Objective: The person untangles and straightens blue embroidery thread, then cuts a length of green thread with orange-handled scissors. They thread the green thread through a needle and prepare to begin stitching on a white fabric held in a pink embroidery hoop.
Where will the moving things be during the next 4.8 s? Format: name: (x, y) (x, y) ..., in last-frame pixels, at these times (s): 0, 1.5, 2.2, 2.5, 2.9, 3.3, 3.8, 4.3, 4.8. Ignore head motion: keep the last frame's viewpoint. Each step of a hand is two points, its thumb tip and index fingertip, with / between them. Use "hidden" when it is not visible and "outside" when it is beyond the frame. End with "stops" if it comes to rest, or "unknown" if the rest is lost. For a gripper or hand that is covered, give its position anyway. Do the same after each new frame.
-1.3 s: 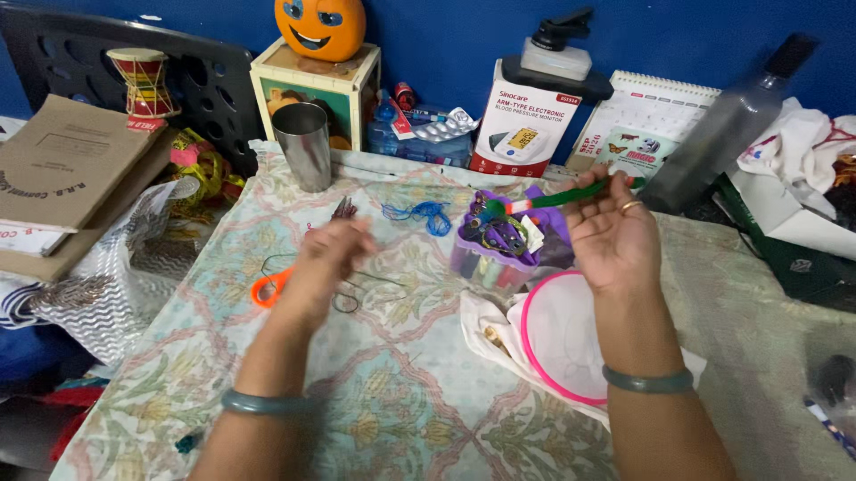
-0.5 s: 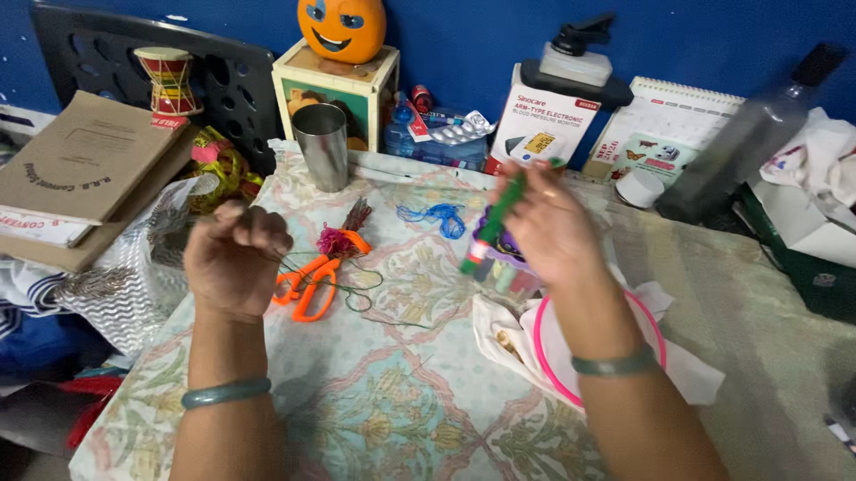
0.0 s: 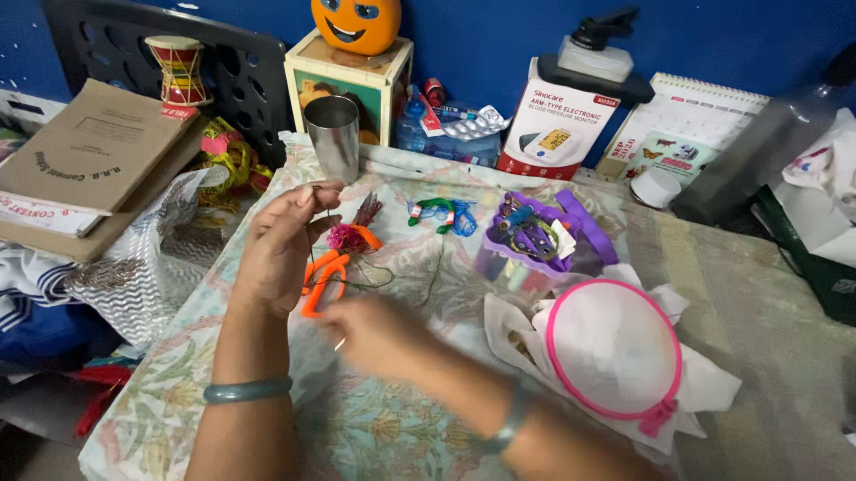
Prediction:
orange-handled scissors: (336, 261) (356, 314) (364, 314) (364, 358) (381, 389) (468, 362) (501, 322) (488, 297) (506, 287)
pink, orange and brown thread bundle: (353, 232) (362, 172) (381, 224) stops
length of green thread: (361, 277) (378, 243) (313, 262) (281, 288) (246, 279) (298, 194) (297, 249) (317, 296) (292, 288)
left hand: (303, 199)/(325, 198) (360, 182)/(340, 157) (325, 144)/(344, 128) (294, 202)/(309, 185) (250, 112)/(259, 100) (236, 115)/(239, 105) (293, 223)/(279, 181) (345, 247)/(376, 227) (224, 248)/(204, 227)
right hand: (338, 334)/(332, 323) (357, 366)/(360, 344) (332, 374)/(366, 362) (349, 433)/(372, 392) (381, 451)/(372, 381) (524, 386)/(475, 348) (558, 370)/(497, 320) (534, 343)/(484, 305) (533, 333)/(501, 296)

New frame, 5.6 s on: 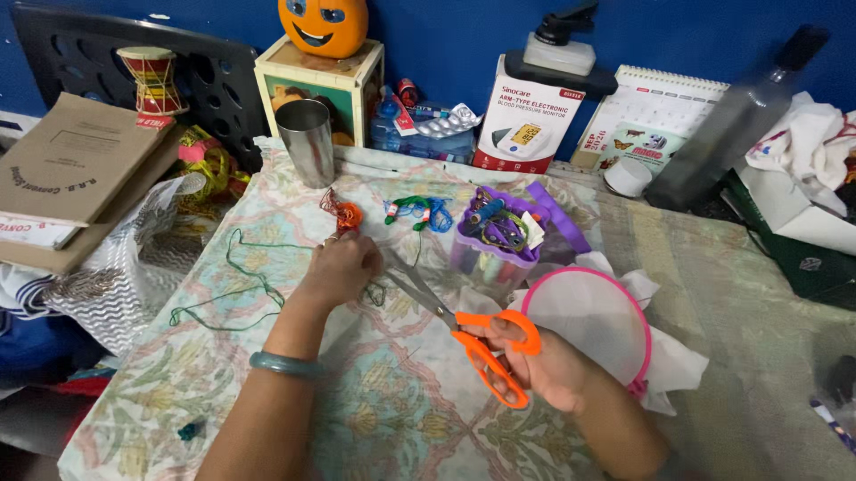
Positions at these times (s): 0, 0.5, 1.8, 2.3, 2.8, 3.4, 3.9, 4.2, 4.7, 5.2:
orange-handled scissors: (453, 322) (450, 306) (446, 306) (453, 293) (448, 305) stops
length of green thread: (263, 283) (263, 283) (262, 282) (303, 290) (343, 291) (342, 295) (253, 304) (365, 288) (335, 283) (336, 278)
left hand: (368, 265)/(371, 263) (387, 258)/(374, 235) (390, 260)/(384, 242) (360, 225)/(348, 187) (425, 233)/(432, 164) (292, 268)/(302, 279) (229, 233)/(226, 245) (389, 235)/(391, 222) (475, 281)/(483, 289) (473, 295)/(479, 290)
right hand: (497, 321)/(459, 326) (494, 307)/(455, 327) (473, 331)/(455, 326) (455, 337)/(463, 292) (387, 253)/(374, 232) (665, 187)/(646, 190) (785, 217)/(764, 207) (512, 263)/(498, 258) (476, 293)/(478, 247) (471, 308)/(475, 245)

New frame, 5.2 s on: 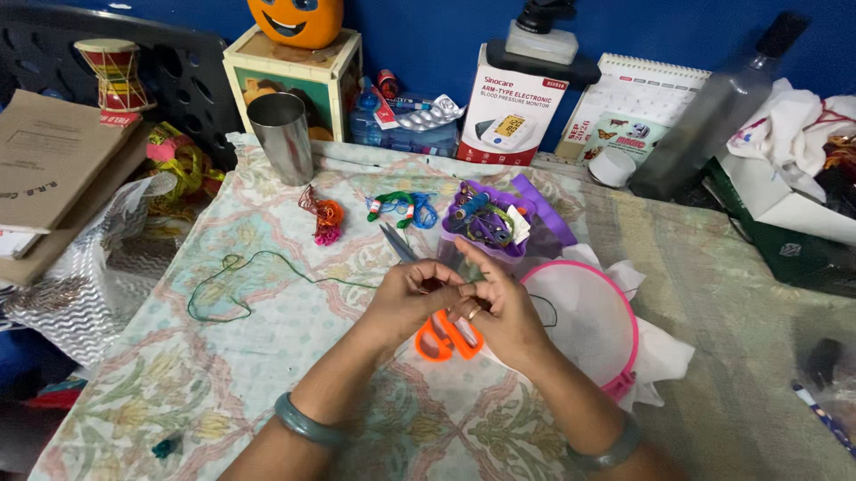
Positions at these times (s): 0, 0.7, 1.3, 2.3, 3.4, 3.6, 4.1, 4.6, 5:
right hand: (456, 307)/(459, 241) (477, 278)/(472, 280) (475, 282)/(468, 283) (479, 286)/(475, 282) (481, 282)/(474, 278) (481, 283)/(474, 278) (486, 281)/(476, 277) (479, 295)/(482, 283) (484, 285)/(480, 278)

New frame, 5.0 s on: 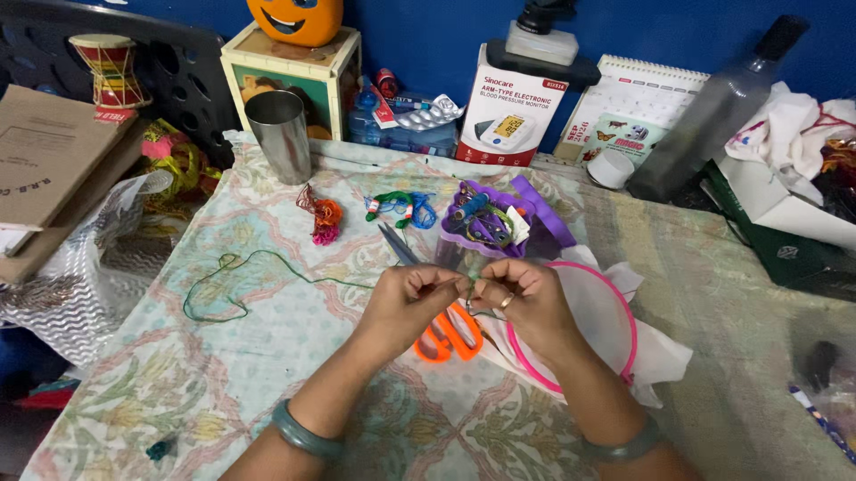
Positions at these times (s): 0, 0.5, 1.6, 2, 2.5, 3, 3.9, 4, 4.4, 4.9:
length of green thread: (314, 281) (315, 281) (310, 282) (375, 290) (363, 270) (368, 280) (386, 286) (389, 288) (385, 287) (349, 287)
left hand: (457, 290)/(469, 288) (455, 288)/(467, 285) (379, 241)/(391, 249) (331, 224)/(344, 230) (299, 227)/(311, 226) (296, 228)/(307, 224) (198, 226)/(207, 224) (181, 226)/(192, 226) (183, 224)/(192, 225) (195, 195)/(204, 190)
right hand: (483, 287)/(479, 280) (483, 285)/(480, 281) (530, 256)/(532, 262) (599, 229)/(603, 239) (718, 227)/(708, 234) (802, 261)/(802, 269) (831, 321)/(813, 319) (837, 326)/(812, 317) (778, 303)/(794, 305) (434, 262)/(427, 248)

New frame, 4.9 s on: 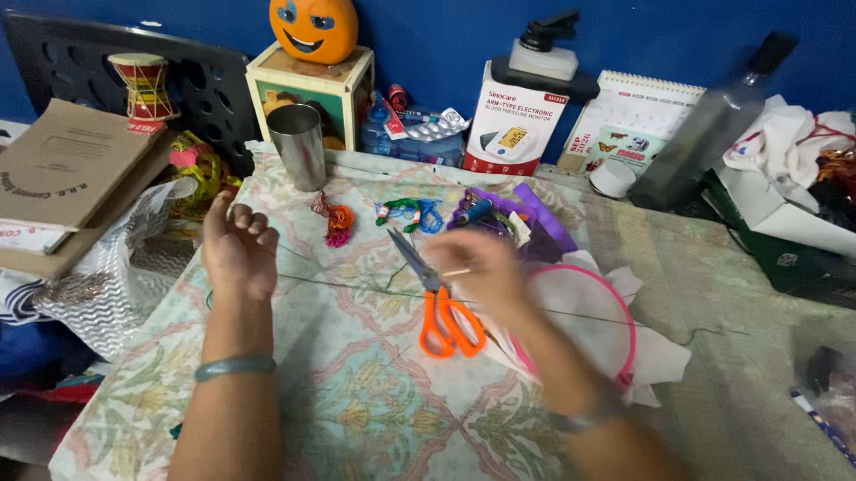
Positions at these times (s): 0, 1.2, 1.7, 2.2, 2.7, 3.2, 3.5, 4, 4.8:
length of green thread: (361, 287) (321, 298) (315, 298) (322, 298) (327, 300) (333, 298) (337, 300) (326, 308) (309, 335)
left hand: (222, 201)/(230, 196) (399, 241)/(420, 252) (383, 236)/(402, 242) (385, 235)/(396, 246) (390, 236)/(401, 245) (406, 236)/(416, 250) (402, 226)/(418, 236) (408, 223)/(423, 237) (416, 202)/(420, 213)
right hand: (441, 263)/(434, 250) (497, 241)/(500, 247) (514, 299)/(514, 295) (536, 288)/(536, 289) (563, 273)/(562, 273) (585, 266)/(586, 263) (582, 279)/(584, 277) (596, 276)/(597, 280) (584, 300)/(599, 316)

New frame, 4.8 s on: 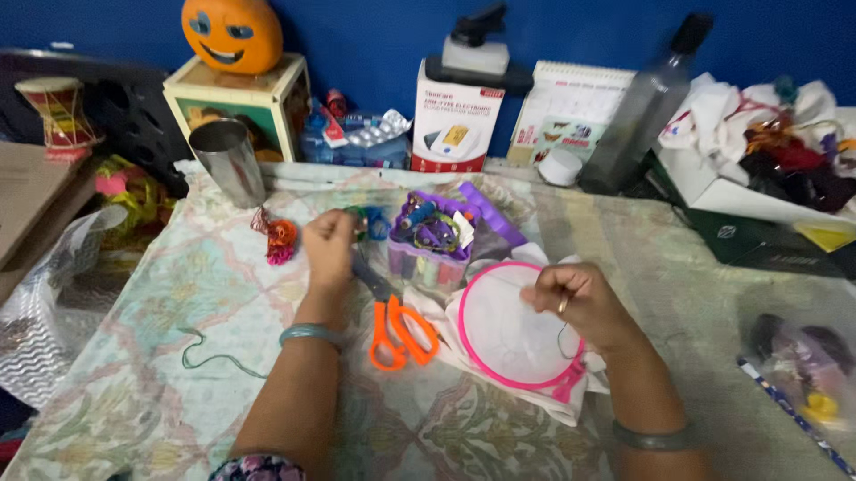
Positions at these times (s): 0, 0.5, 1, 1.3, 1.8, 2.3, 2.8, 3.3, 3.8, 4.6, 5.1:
length of green thread: (247, 369) (260, 367) (301, 376) (432, 207) (412, 195) (353, 348) (351, 354) (321, 366) (320, 375) (477, 320) (360, 373)
left hand: (355, 215)/(362, 226) (357, 203)/(360, 205) (380, 210)/(382, 219) (325, 196)/(333, 210) (308, 181)/(325, 194) (332, 211)/(333, 229) (329, 209)/(327, 219) (448, 306)/(443, 303) (449, 396)/(467, 378) (504, 251)/(520, 263) (481, 250)/(501, 257)
right hand: (527, 297)/(544, 311) (562, 245)/(566, 265) (672, 230)/(676, 251) (677, 229)/(680, 251) (634, 241)/(637, 261) (594, 266)/(607, 287) (593, 250)/(601, 242) (519, 267)/(517, 263) (538, 242)/(528, 247) (569, 243)/(557, 243) (584, 243)/(578, 245)

